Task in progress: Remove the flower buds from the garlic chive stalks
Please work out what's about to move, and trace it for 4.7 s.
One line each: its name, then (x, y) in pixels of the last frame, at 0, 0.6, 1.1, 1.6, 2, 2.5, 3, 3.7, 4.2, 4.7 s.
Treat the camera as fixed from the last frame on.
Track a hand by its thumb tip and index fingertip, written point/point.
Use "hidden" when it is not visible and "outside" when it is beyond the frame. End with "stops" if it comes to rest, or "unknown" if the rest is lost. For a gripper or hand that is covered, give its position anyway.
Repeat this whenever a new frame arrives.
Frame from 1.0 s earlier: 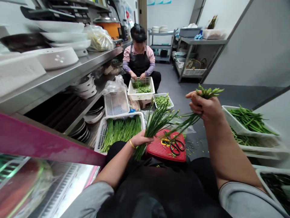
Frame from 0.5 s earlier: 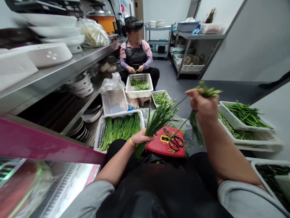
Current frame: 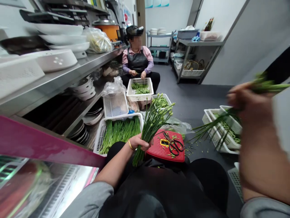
bunch of garlic chives: (150, 127) (158, 142) (153, 138) (153, 133) (154, 137) (161, 139) (152, 132) (152, 134) (155, 135) (151, 134)
small bunch of garlic chives: (233, 112) (158, 126) (189, 114) (218, 102) (200, 97) (195, 117) (249, 98) (221, 113) (187, 126) (237, 108)
left hand: (147, 146)/(148, 146) (153, 160)/(157, 159) (148, 156)/(149, 155) (151, 149)/(153, 146) (151, 153)/(151, 153) (154, 157)/(154, 156) (149, 150)/(149, 150) (150, 150)/(153, 149) (154, 151)/(154, 149) (150, 150)/(151, 149)
right hand: (223, 91)/(224, 94) (167, 109)/(163, 110) unknown

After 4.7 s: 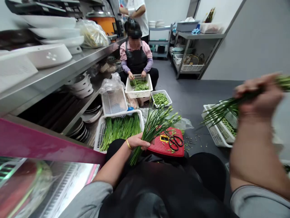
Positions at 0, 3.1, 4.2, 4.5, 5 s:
bunch of garlic chives: (150, 130) (140, 118) (153, 125) (155, 124) (166, 119)
small bunch of garlic chives: (238, 101) (211, 103) (160, 121) hidden hidden
left hand: (150, 146)/(151, 145) (146, 124)/(144, 125) (156, 131)/(165, 132) (161, 132)/(163, 132) (172, 130)/(164, 130)
right hand: (238, 82)/(237, 92) (203, 90)/(201, 96) (158, 96)/(161, 104) (164, 94)/(165, 97) (174, 113)/(174, 109)

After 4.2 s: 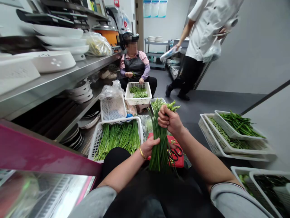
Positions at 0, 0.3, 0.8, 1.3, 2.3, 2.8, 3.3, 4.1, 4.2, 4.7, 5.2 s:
bunch of garlic chives: (157, 134) (159, 133) (168, 128) (176, 128) (175, 130) (173, 131) (174, 132) (172, 133) stops
left hand: (159, 140)/(167, 142) (164, 141)/(165, 142) (174, 140)/(166, 139) (185, 140)/(176, 141) (182, 144)/(173, 144) (183, 145)/(174, 144) (180, 147)/(173, 147) (180, 147)/(173, 145) (181, 147)/(173, 146) (179, 147)/(170, 142) (177, 147)/(170, 145)
right hand: (164, 106)/(165, 114) (169, 104)/(168, 106) (176, 122)/(176, 119) (190, 124)/(188, 121) (200, 117)/(200, 115) (181, 124)/(179, 118) (192, 116)/(191, 117) (186, 125)/(183, 126) (192, 121)/(189, 122) (184, 124)/(187, 129) (192, 120)/(191, 120)

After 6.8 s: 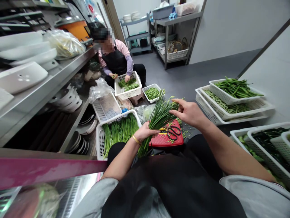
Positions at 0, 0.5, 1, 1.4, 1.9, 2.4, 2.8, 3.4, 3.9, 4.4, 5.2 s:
right hand: (171, 111)/(170, 101) (163, 112)/(160, 112) (160, 108)/(163, 110) (168, 100)/(172, 103) (166, 109)/(165, 108) (165, 111)/(164, 110) (162, 115)/(164, 115) (169, 107)/(170, 108) (167, 110)/(168, 111) (167, 111)/(170, 111) (172, 113)/(175, 112)

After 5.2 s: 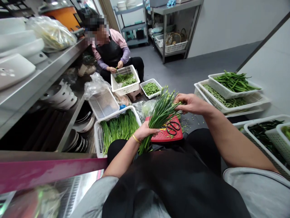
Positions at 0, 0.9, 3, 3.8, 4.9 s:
bunch of garlic chives: (157, 117) (157, 117) (147, 114) (151, 112) (163, 114)
black scissors: (170, 127) (170, 127) (170, 127) (168, 125) (188, 121)
left hand: (163, 131)/(159, 130) (162, 128)/(157, 127) (147, 115)/(152, 111) (159, 108)/(157, 110) (175, 115)/(165, 116)
right hand: (173, 109)/(176, 107) (161, 103)/(165, 103) unknown

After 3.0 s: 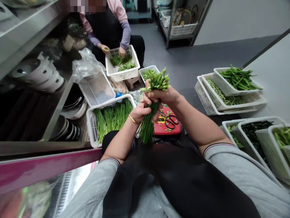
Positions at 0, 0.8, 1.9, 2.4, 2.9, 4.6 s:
bunch of garlic chives: (151, 109) (154, 105) (169, 110) (168, 112) (170, 113) (159, 118)
black scissors: (169, 121) (167, 119) (194, 119) (192, 116) (195, 119) (219, 131)
left hand: (153, 110)/(157, 105) (165, 103)/(161, 104) (183, 112)/(170, 111) (183, 115)/(169, 115) (184, 116)/(171, 117) (175, 123)/(161, 123)

